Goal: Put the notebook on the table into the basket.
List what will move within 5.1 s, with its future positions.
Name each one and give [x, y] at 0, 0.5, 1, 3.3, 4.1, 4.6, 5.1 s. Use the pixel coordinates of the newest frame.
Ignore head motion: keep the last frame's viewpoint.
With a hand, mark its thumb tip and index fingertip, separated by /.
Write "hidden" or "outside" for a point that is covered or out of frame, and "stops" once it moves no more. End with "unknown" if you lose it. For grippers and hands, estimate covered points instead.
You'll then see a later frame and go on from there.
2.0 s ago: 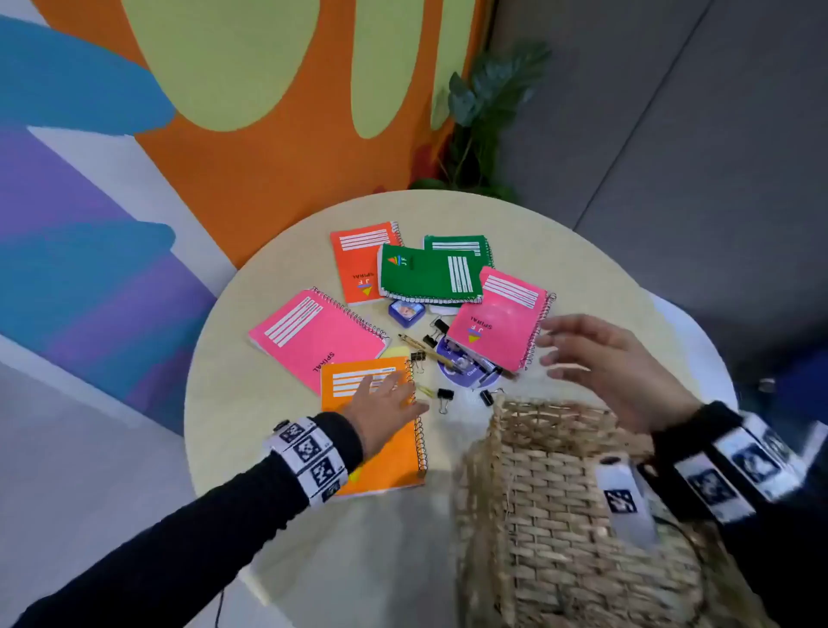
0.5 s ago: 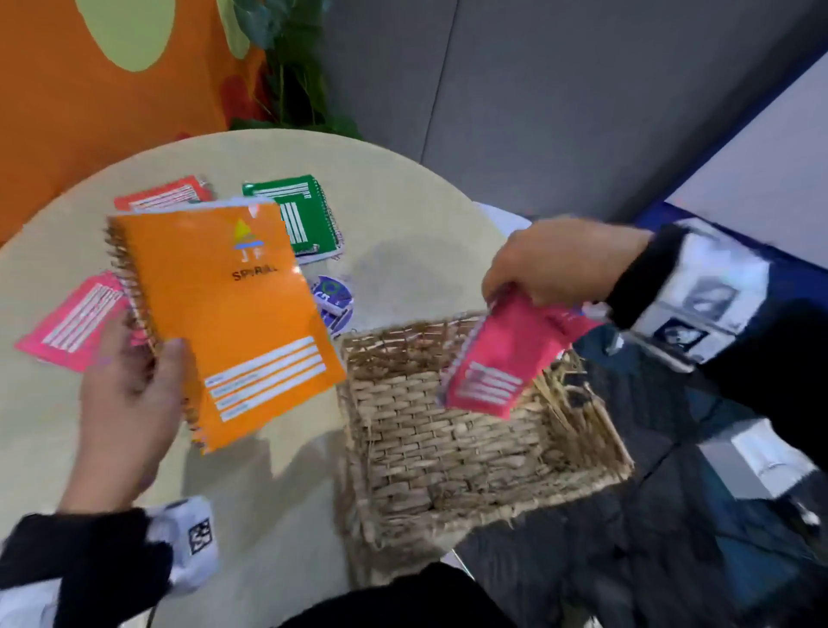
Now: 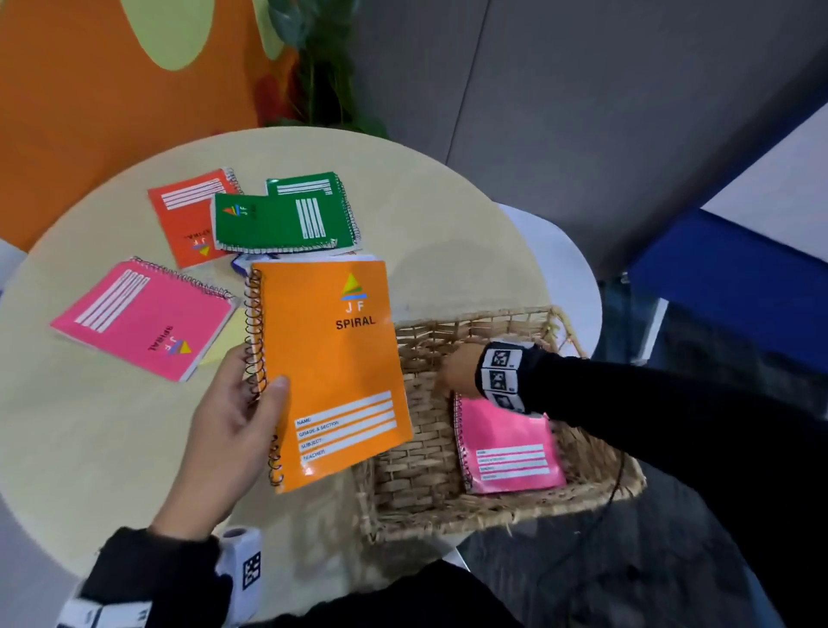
orange spiral notebook: [329, 369] [480, 383] [501, 431] [458, 450] stops
green spiral notebook: [274, 221] [274, 221] [274, 221] [480, 355] [540, 454] hidden hidden
pink spiral notebook: [145, 317] [145, 317] [143, 311] [223, 324] [461, 390] [504, 422] [469, 450]
left hand: [293, 370]/[288, 344] [394, 370]/[395, 328] [197, 349]/[206, 324] [176, 297]/[177, 304] [404, 350]/[413, 328] [209, 300]/[220, 280] [196, 223]/[227, 189]
right hand: [462, 384]/[446, 386] [517, 382]/[498, 356] [520, 431]/[532, 428] [489, 385]/[486, 383] [495, 378]/[480, 363] [518, 413]/[528, 428] [390, 215]/[404, 228]

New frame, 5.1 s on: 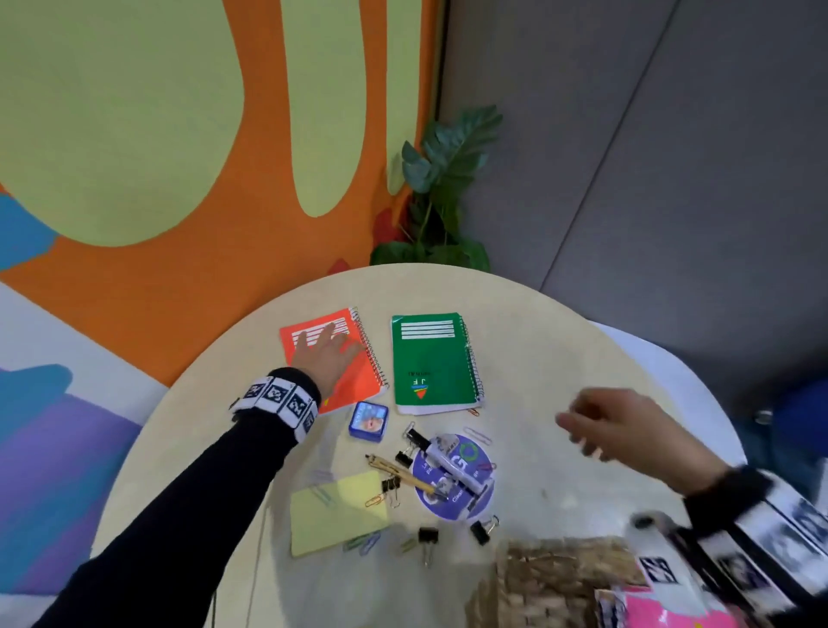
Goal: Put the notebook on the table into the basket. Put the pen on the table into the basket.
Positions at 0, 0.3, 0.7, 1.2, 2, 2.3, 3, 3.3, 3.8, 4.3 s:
green spiral notebook: [435, 361] [435, 361] [431, 363] [492, 345] outside [709, 588] stops
red-orange spiral notebook: [334, 361] [328, 349] [323, 346] [349, 423] outside outside outside outside stops
gold pen: [404, 475] [404, 475] [404, 475] [404, 475] [404, 475] [404, 475] [404, 475] [404, 475] [379, 463] [403, 501]
white marker with black cap: [445, 462] [445, 462] [445, 462] [445, 462] [445, 462] [445, 462] [445, 462] [445, 462] [445, 462] [431, 440]
left hand: [325, 376]/[358, 340] [345, 382]/[382, 353] [346, 357]/[364, 349] unknown
right hand: [558, 417]/[576, 436] [457, 373]/[484, 363] [438, 387]/[475, 370] [564, 333]/[552, 325] outside outside/[614, 599] outside outside [445, 440]/[460, 444] [435, 457]/[444, 451]

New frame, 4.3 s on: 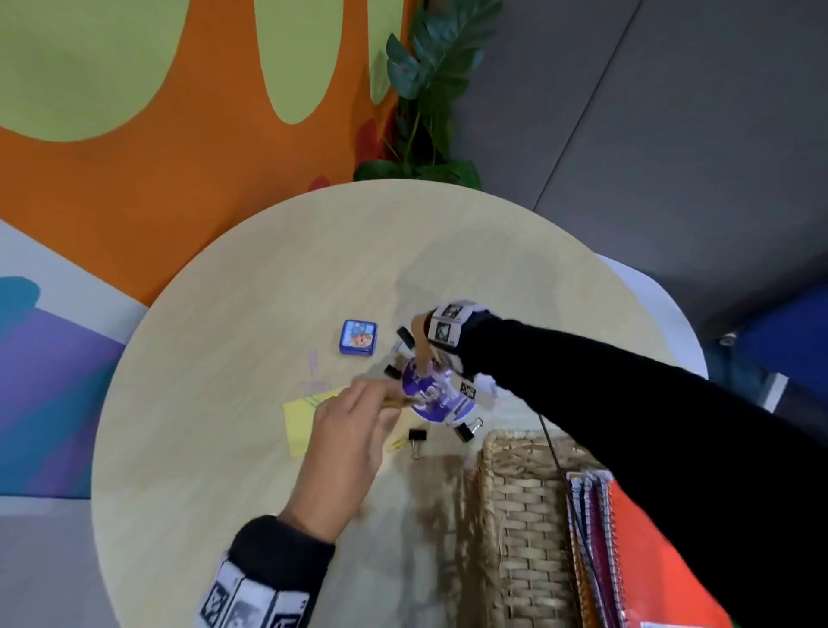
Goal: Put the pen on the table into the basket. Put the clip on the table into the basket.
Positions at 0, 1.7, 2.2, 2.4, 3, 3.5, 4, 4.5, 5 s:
gold pen: [395, 401] [529, 560] stops
white marker with black cap: [420, 352] [548, 560] stops
black binder clip: [381, 394] [381, 394] [381, 394] [372, 405] [339, 446] [428, 462] hidden hidden hidden
black binder clip: [392, 372] [392, 372] [392, 372] [392, 372] [445, 417] [511, 474] hidden hidden hidden
left hand: [398, 409]/[411, 397] [576, 495]/[571, 514] [369, 391]/[366, 379] [387, 390]/[388, 387] [339, 435]/[344, 440] [424, 463]/[429, 459] [511, 490]/[511, 486] [541, 503]/[540, 514] [433, 408]/[427, 402]
right hand: [424, 367]/[433, 361] [668, 556]/[680, 582] [496, 373]/[502, 382] [415, 333]/[413, 335] [391, 382]/[387, 373] [518, 487]/[509, 474] [504, 499]/[496, 479] [629, 518]/[625, 499] [608, 442]/[602, 438]

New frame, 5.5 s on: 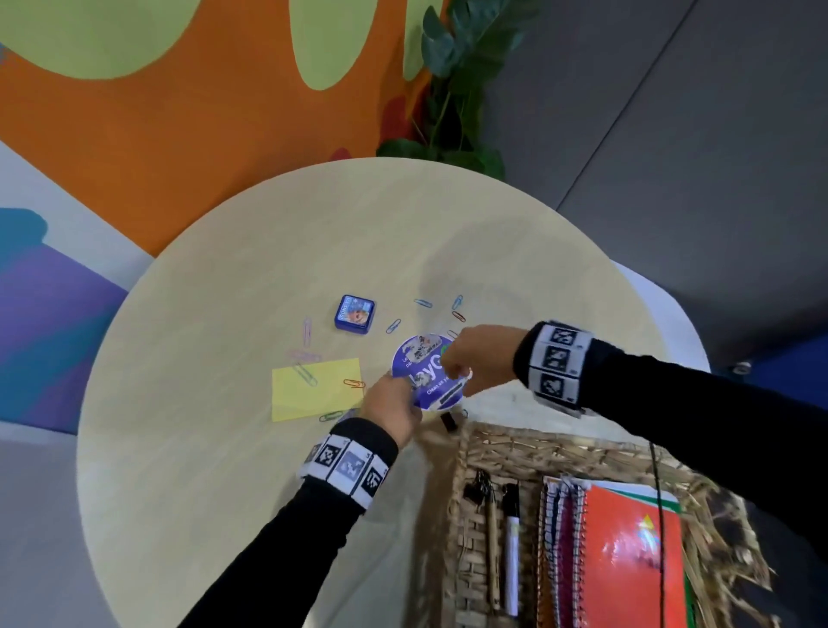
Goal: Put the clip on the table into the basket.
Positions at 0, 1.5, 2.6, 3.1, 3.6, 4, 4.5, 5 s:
black binder clip: [449, 421] [632, 515] hidden hidden hidden hidden hidden hidden
light blue paper clip: [305, 374] [305, 374] [305, 374] [308, 376] [310, 378] [350, 371] hidden hidden
left hand: [414, 403]/[406, 402] [539, 503]/[517, 506] [289, 399]/[297, 395] [305, 370]/[309, 369] [300, 368]/[311, 365] [346, 373]/[345, 370] [503, 561]/[503, 544] [482, 579]/[480, 591]
right hand: [460, 390]/[452, 373] [624, 534]/[633, 522] [441, 398]/[444, 404] [356, 370]/[354, 367] [358, 361]/[363, 357] [497, 527]/[486, 527] [506, 543]/[518, 536] [596, 583]/[600, 592]

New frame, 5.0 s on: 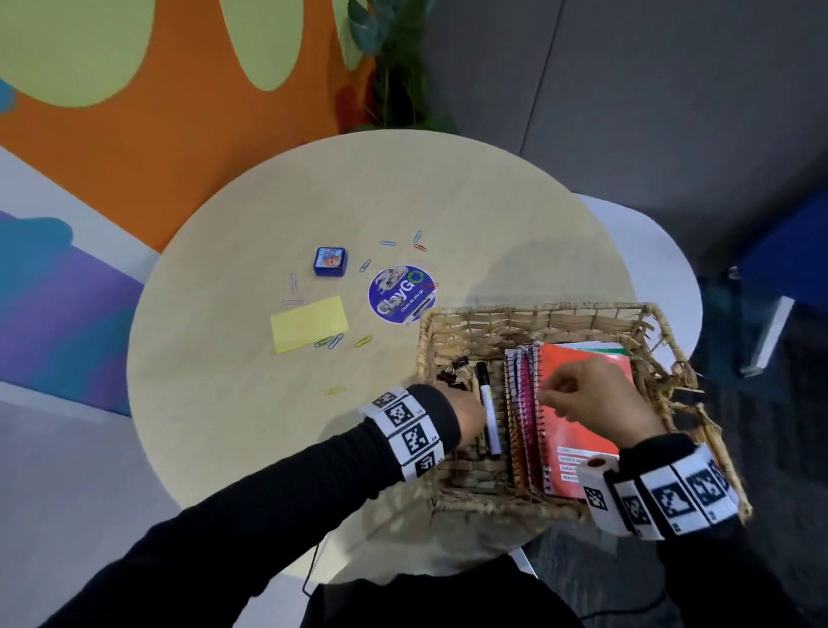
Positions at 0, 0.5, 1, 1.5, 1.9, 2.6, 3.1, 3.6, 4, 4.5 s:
yellow paper clip: [364, 341] [364, 341] [355, 336] [346, 331] hidden hidden hidden hidden hidden hidden
blue paper clip: [335, 342] [335, 342] [335, 342] [335, 342] [335, 342] [335, 342] [335, 342] [335, 342] [330, 336] [324, 327]
left hand: [457, 423]/[454, 430] [325, 386]/[326, 382] [325, 390]/[322, 393] [318, 396]/[311, 400] [360, 356]/[353, 358] [460, 397]/[460, 410] [457, 344]/[451, 348] [320, 341]/[326, 344] [318, 354]/[319, 356] [300, 369]/[308, 371]
right hand: [538, 396]/[543, 402] [404, 332]/[399, 340] [361, 338]/[364, 331] [353, 327]/[358, 325] [459, 372]/[454, 371] [531, 366]/[531, 370] [519, 344]/[516, 353] [344, 340]/[338, 342] [334, 342]/[331, 340] [330, 322]/[335, 322]

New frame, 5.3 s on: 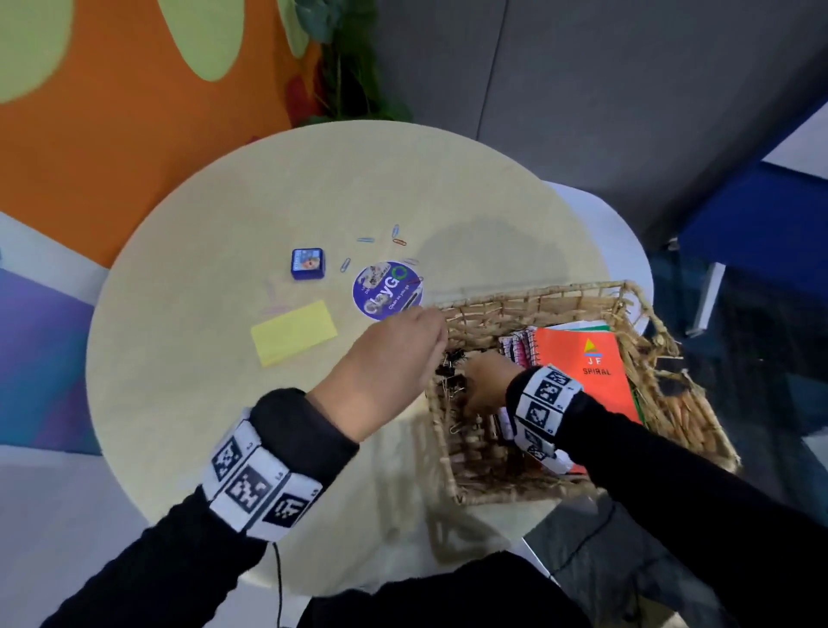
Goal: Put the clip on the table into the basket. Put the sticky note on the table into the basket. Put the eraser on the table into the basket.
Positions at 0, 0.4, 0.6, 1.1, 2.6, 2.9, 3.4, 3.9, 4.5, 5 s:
yellow sticky note: [294, 333] [294, 333] [294, 333] [294, 333] [334, 356] [381, 303] [502, 312] [485, 324] [475, 333] [475, 333]
left hand: [438, 336]/[435, 338] [479, 401]/[475, 405] [476, 405]/[472, 414] [280, 326]/[270, 323] [315, 373]/[309, 375] [366, 323]/[360, 317] [457, 304]/[460, 311] [440, 320]/[447, 309] [328, 268]/[315, 238] [310, 281]/[307, 248]
right hand: [464, 411]/[477, 406] [557, 387]/[570, 390] [562, 404]/[575, 409] [442, 304]/[445, 311] [401, 292]/[398, 290] [468, 397]/[471, 401] [506, 390]/[507, 382] [555, 380]/[555, 374] [445, 260]/[446, 263] [342, 245]/[342, 247]

